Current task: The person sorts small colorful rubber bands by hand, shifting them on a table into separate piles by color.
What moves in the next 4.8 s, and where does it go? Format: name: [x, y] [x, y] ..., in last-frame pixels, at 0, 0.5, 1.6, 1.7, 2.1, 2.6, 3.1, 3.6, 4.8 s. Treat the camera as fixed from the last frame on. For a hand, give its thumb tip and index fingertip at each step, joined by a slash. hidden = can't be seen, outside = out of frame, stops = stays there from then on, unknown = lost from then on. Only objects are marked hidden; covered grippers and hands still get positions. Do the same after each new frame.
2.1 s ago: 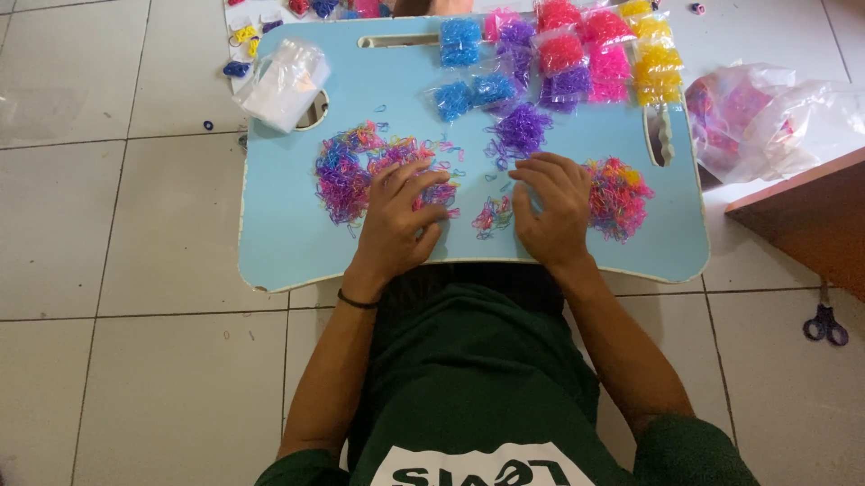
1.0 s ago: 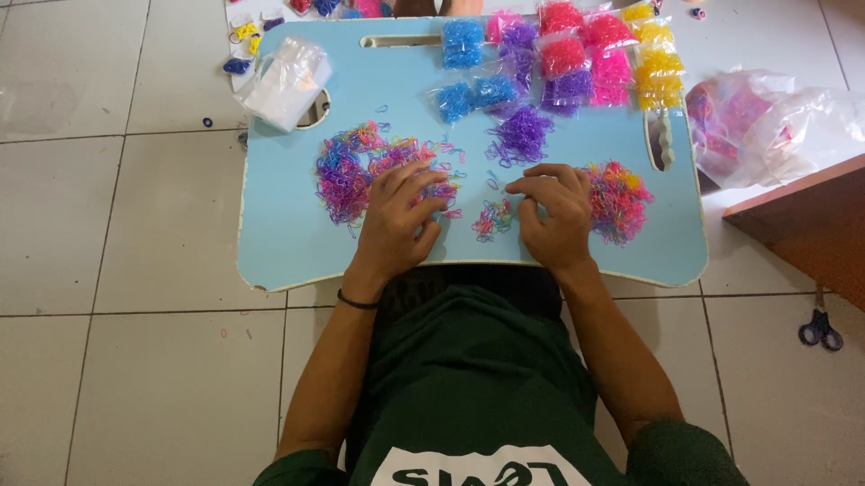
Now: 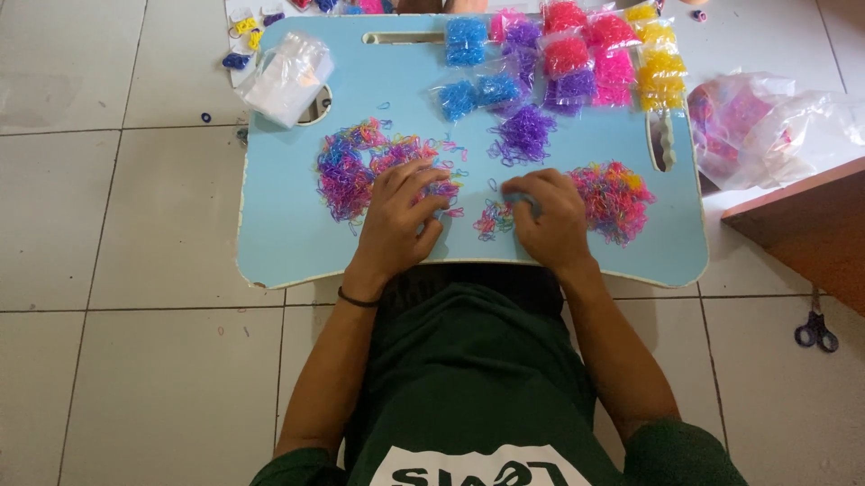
pile of pink, red and yellow rubber bands: [611, 201] [611, 201] [600, 197] [593, 200] [608, 198] [618, 197] [611, 204] stops
left hand: [437, 209]/[448, 206] [436, 209]/[448, 205] [433, 206]/[446, 206] [432, 206]/[445, 205] [430, 205]/[446, 205] [424, 196]/[438, 187] [429, 199]/[442, 188] [435, 202]/[449, 189] [441, 207]/[459, 187]
right hand: [530, 198]/[503, 188] [467, 242]/[462, 226] [572, 228]/[569, 203] [614, 212]/[618, 183] [527, 236]/[529, 191] [544, 197]/[541, 178] [462, 207]/[461, 184] [472, 201]/[473, 191] [469, 210]/[461, 196]

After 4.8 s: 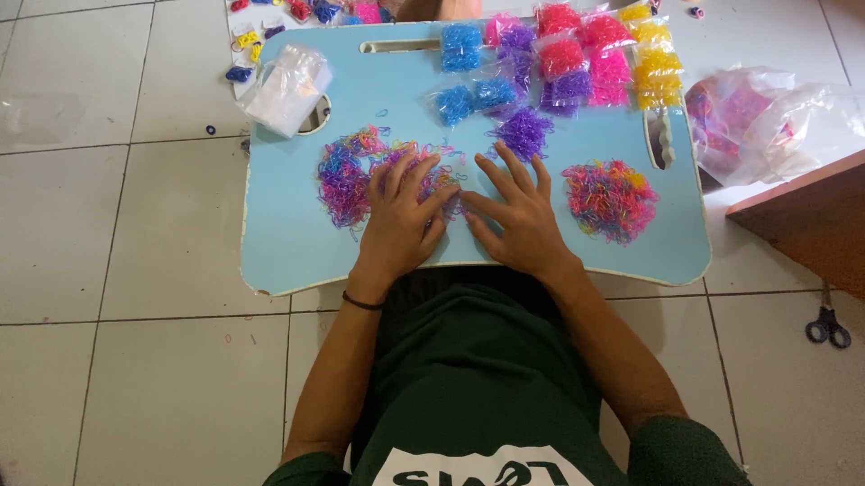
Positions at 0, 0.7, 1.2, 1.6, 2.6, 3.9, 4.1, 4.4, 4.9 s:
left hand: [441, 209]/[459, 188] [437, 207]/[454, 181] [435, 205]/[449, 181] [436, 205]/[452, 182] [445, 210]/[464, 189] [444, 208]/[457, 184] [446, 208]/[462, 187] [444, 210]/[460, 195] [446, 216]/[465, 206]
right hand: [469, 212]/[461, 198] [465, 201]/[475, 184] [475, 193]/[482, 178] [468, 202]/[472, 182] [460, 210]/[465, 189] [483, 197]/[473, 180] [479, 200]/[471, 187] [488, 204]/[473, 198] [488, 200]/[472, 200]

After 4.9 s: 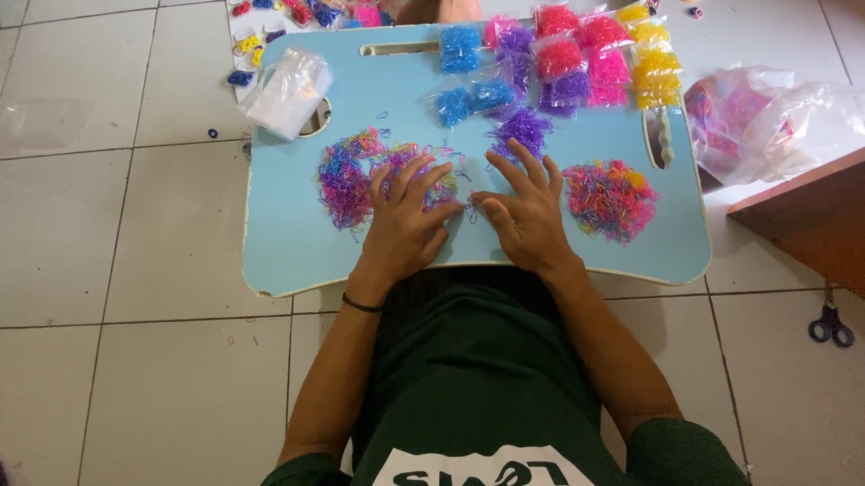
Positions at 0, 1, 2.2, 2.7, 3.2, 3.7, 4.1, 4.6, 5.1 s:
left hand: [446, 215]/[465, 206] [447, 221]/[461, 210] [448, 214]/[457, 203] [422, 197]/[431, 181] [430, 201]/[443, 183] [432, 203]/[442, 181] [425, 200]/[437, 180] [425, 200]/[438, 180] [444, 211]/[460, 195]
right hand: [487, 199]/[471, 200] [499, 194]/[475, 198] [494, 183]/[489, 184] [474, 197]/[479, 183] [508, 188]/[510, 154] [457, 208]/[474, 152] [458, 228]/[452, 213] [470, 211]/[465, 200] [486, 208]/[474, 202]

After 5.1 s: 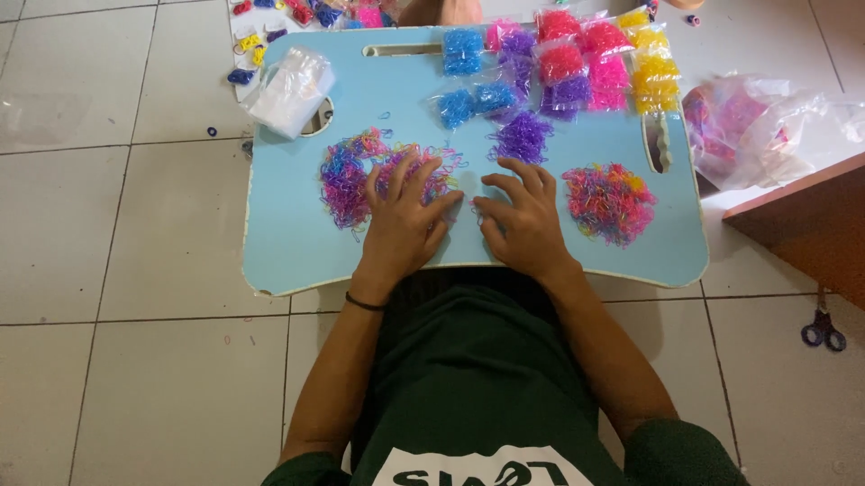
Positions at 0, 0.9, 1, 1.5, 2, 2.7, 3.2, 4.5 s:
right hand: [487, 209]/[475, 203] [468, 206]/[470, 192] [465, 210]/[468, 195] [453, 221]/[457, 200] [479, 196]/[485, 180] [454, 220]/[468, 207] [449, 225]/[459, 196] [451, 224]/[463, 197]

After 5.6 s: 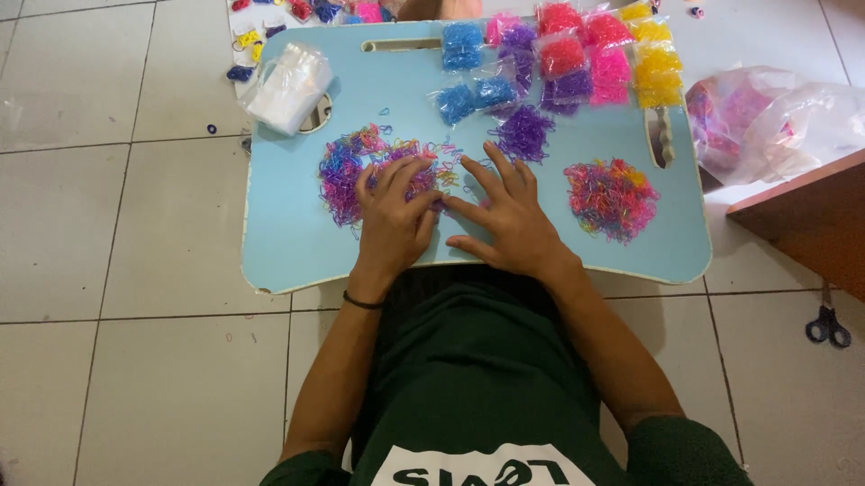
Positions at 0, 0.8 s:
right hand: [444, 240]/[443, 202] [454, 223]/[460, 197]

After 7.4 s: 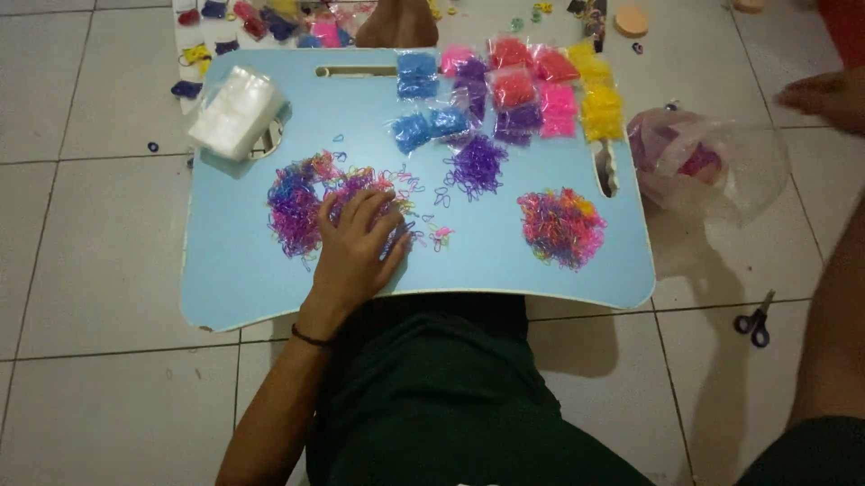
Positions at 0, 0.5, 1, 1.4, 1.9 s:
right hand: [764, 104]/[783, 96] [598, 136]/[600, 110] [499, 204]/[489, 185] [464, 221]/[454, 205] [438, 234]/[412, 226]

